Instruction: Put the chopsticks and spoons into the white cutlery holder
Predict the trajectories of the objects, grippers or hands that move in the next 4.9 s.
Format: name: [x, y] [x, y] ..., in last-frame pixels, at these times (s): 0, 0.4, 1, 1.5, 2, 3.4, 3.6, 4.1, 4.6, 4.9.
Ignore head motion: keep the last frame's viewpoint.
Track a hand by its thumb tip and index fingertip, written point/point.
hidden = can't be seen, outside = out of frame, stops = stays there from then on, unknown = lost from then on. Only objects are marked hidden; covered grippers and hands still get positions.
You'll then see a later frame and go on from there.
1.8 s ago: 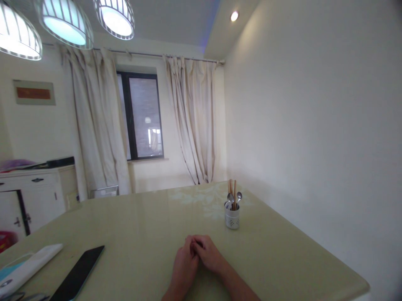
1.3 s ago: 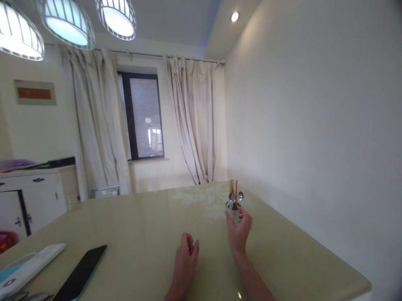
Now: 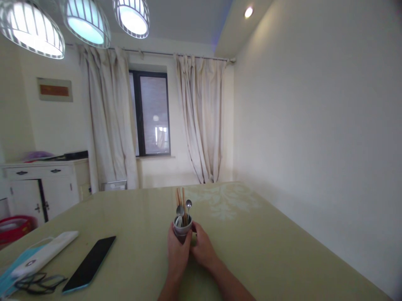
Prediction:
white cutlery holder: [183, 230] [183, 236] [183, 246] stops
bunch of wooden chopsticks: [182, 206] [187, 210] [188, 216] [187, 216] [185, 215] [177, 194] [168, 185] [147, 234] [159, 247] [157, 248]
metal spoon with wide handle: [180, 213] [183, 218] [183, 223] [181, 222] [181, 222] [185, 222] stops
metal spoon with thin handle: [188, 208] [193, 215] [192, 219] [192, 218] [193, 217] [189, 217] stops
white ceramic spoon: [178, 222] [180, 227] [178, 233] [178, 233] [179, 231] [182, 230] stops
left hand: [189, 229]/[179, 221] [188, 239]/[181, 228] [187, 202]/[189, 202] [190, 202]/[190, 204] [189, 202]/[188, 203] [180, 172]/[177, 174] [166, 163]/[164, 166] [159, 204]/[154, 204] [177, 219]/[170, 222] [167, 226]/[163, 223]
right hand: [185, 241]/[187, 222] [183, 249]/[185, 228] [181, 260]/[183, 234] stops

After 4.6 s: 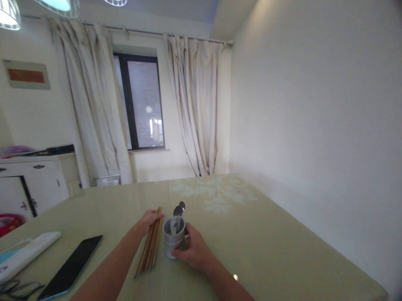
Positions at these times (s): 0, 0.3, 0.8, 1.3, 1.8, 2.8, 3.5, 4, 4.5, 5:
bunch of wooden chopsticks: [151, 242] [149, 244] [154, 239] [161, 241] [163, 233] [163, 228] stops
metal spoon with wide handle: [178, 217] [178, 216] [179, 215] [179, 215] [181, 215] [183, 213] [183, 216] [159, 199] [158, 230] [156, 226]
metal spoon with thin handle: [182, 211] [182, 210] [183, 209] [184, 210] [185, 209] [187, 208] [187, 210] [187, 216] [188, 197] [184, 186]
left hand: [170, 214]/[163, 217] [159, 221]/[156, 218] [138, 262]/[138, 242] [158, 275]/[162, 237] [167, 261]/[173, 240] [166, 247]/[170, 240] [176, 205]/[177, 206] [159, 178]/[159, 181] [160, 212]/[158, 218] [185, 186]/[188, 194]
right hand: [173, 256]/[175, 230] [172, 256]/[176, 228] [173, 252]/[177, 227] [174, 251]/[178, 227] [176, 249]/[180, 227] [177, 248]/[182, 225] [188, 199]/[185, 200] [190, 205]/[188, 208] [196, 178]/[195, 182] [191, 178]/[188, 180]

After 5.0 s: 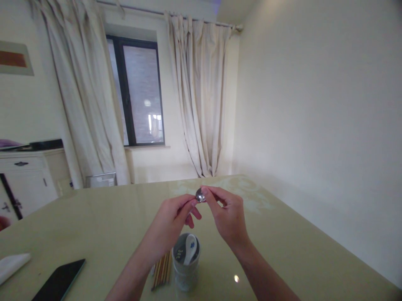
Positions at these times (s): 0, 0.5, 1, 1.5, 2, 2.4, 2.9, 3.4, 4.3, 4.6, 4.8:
white cutlery holder: [187, 264] [187, 264] [187, 264] [187, 264] [187, 264] [187, 264] [187, 262] [187, 262] [208, 250] [207, 251] [205, 252]
bunch of wooden chopsticks: [163, 263] [163, 263] [163, 263] [163, 263] [163, 263] [163, 263] [163, 263] [163, 263] [169, 254] [169, 259] [169, 259]
metal spoon with wide handle: [156, 249] [154, 257] [154, 257] [154, 257] [154, 257] [154, 257] [154, 257] [154, 257] [155, 265] stops
metal spoon with thin handle: [196, 201] [146, 221] [145, 253] [144, 256] [143, 260] [143, 260] [143, 260] [143, 260] hidden hidden hidden
white ceramic spoon: [190, 247] [190, 247] [190, 248] [197, 203] [156, 228] [158, 235] [157, 235] [154, 237] [164, 241] hidden hidden
left hand: [196, 198]/[199, 208] [143, 219]/[144, 224] [150, 229]/[151, 232] [197, 201]/[201, 197] [163, 218]/[158, 220] [158, 224]/[156, 225] [155, 226]/[154, 226] [160, 222]/[155, 221] [176, 228]/[172, 222] [182, 228]/[180, 226] [183, 233]/[182, 233]
right hand: [203, 188]/[198, 189] [184, 240]/[190, 226] [194, 234]/[190, 233] [207, 198]/[201, 197] [184, 237]/[184, 225] [186, 241]/[188, 233] [187, 243]/[188, 237] [195, 236]/[192, 236] [216, 225]/[209, 226] [216, 227]/[209, 227] [214, 230]/[207, 229]

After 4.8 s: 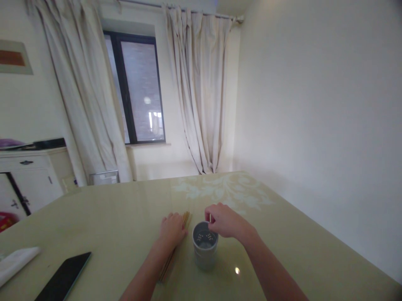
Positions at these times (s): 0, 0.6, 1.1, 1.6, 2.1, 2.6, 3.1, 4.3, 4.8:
wooden chopstick: [178, 232] [190, 220] [212, 202] [204, 220] stops
wooden chopstick: hidden hidden hidden hidden hidden [178, 244] [199, 203] [203, 220] [203, 220]
wooden chopstick: hidden hidden hidden hidden hidden hidden hidden [195, 211] [213, 208]
left hand: [184, 228]/[183, 229] [195, 202]/[192, 208] [178, 223]/[177, 223] [181, 232]/[178, 230] [182, 232]/[180, 230] [182, 230]/[182, 231] [193, 197]/[193, 203] [199, 199]/[198, 203] [178, 228]/[180, 227]
right hand: [214, 226]/[207, 225] [192, 196]/[190, 199] [211, 188]/[210, 195] [203, 201]/[203, 211] [205, 200]/[205, 204] [202, 201]/[202, 203] [206, 184]/[205, 189] [202, 189]/[200, 196] [213, 195]/[214, 203]

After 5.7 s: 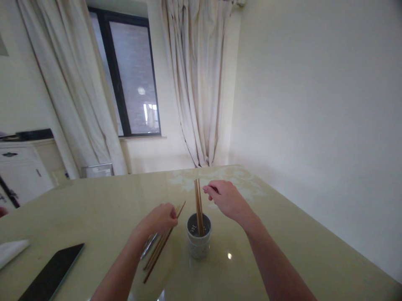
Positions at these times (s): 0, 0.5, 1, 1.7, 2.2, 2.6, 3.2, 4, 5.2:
wooden chopstick: [166, 240] [196, 199] [204, 196] [200, 207] hidden hidden hidden hidden hidden
wooden chopstick: hidden hidden [164, 236] [170, 220] [197, 215] [210, 199] [206, 208] hidden hidden
wooden chopstick: hidden hidden hidden [155, 243] [161, 235] [166, 230] [170, 215] [210, 197] [205, 215]
white ceramic spoon: hidden hidden hidden [156, 228] [156, 228] [156, 228] [156, 228] [160, 224] [192, 204]
left hand: [173, 221]/[174, 222] [191, 194]/[189, 200] [166, 227]/[169, 224] [177, 210]/[172, 216] [198, 204]/[195, 211] [167, 221]/[169, 221] [175, 202]/[173, 205] [164, 212]/[165, 211] [189, 186]/[187, 187]
right hand: [205, 187]/[208, 199] [205, 173]/[204, 182] [205, 181]/[202, 186] [200, 182]/[196, 185] [195, 184]/[193, 186] [213, 178]/[213, 181] [209, 185]/[212, 198] [210, 178]/[213, 189] [192, 189]/[194, 195]

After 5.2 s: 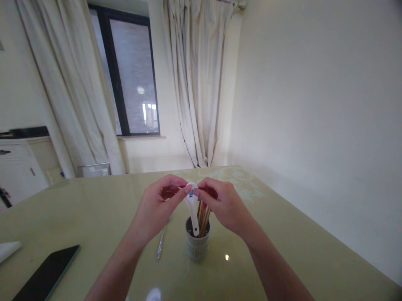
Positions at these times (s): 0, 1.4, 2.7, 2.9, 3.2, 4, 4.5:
metal spoon with wide handle: [162, 239] [171, 233] [206, 216] stops
metal spoon with thin handle: [147, 241] [147, 241] [150, 245] [156, 233] [193, 221] [205, 210] [203, 216]
white ceramic spoon: [193, 205] [196, 225] stops
left hand: [190, 187]/[187, 187] [172, 195]/[170, 200] [163, 216]/[164, 216] [172, 202]/[170, 204] [188, 185]/[186, 181] [195, 218]/[195, 219] [193, 206]/[193, 205]
right hand: [193, 190]/[195, 196] [190, 192]/[193, 195] [211, 207]/[210, 206] [209, 203]/[214, 202] [186, 202]/[187, 194] [204, 185]/[203, 186] [211, 177]/[214, 185]

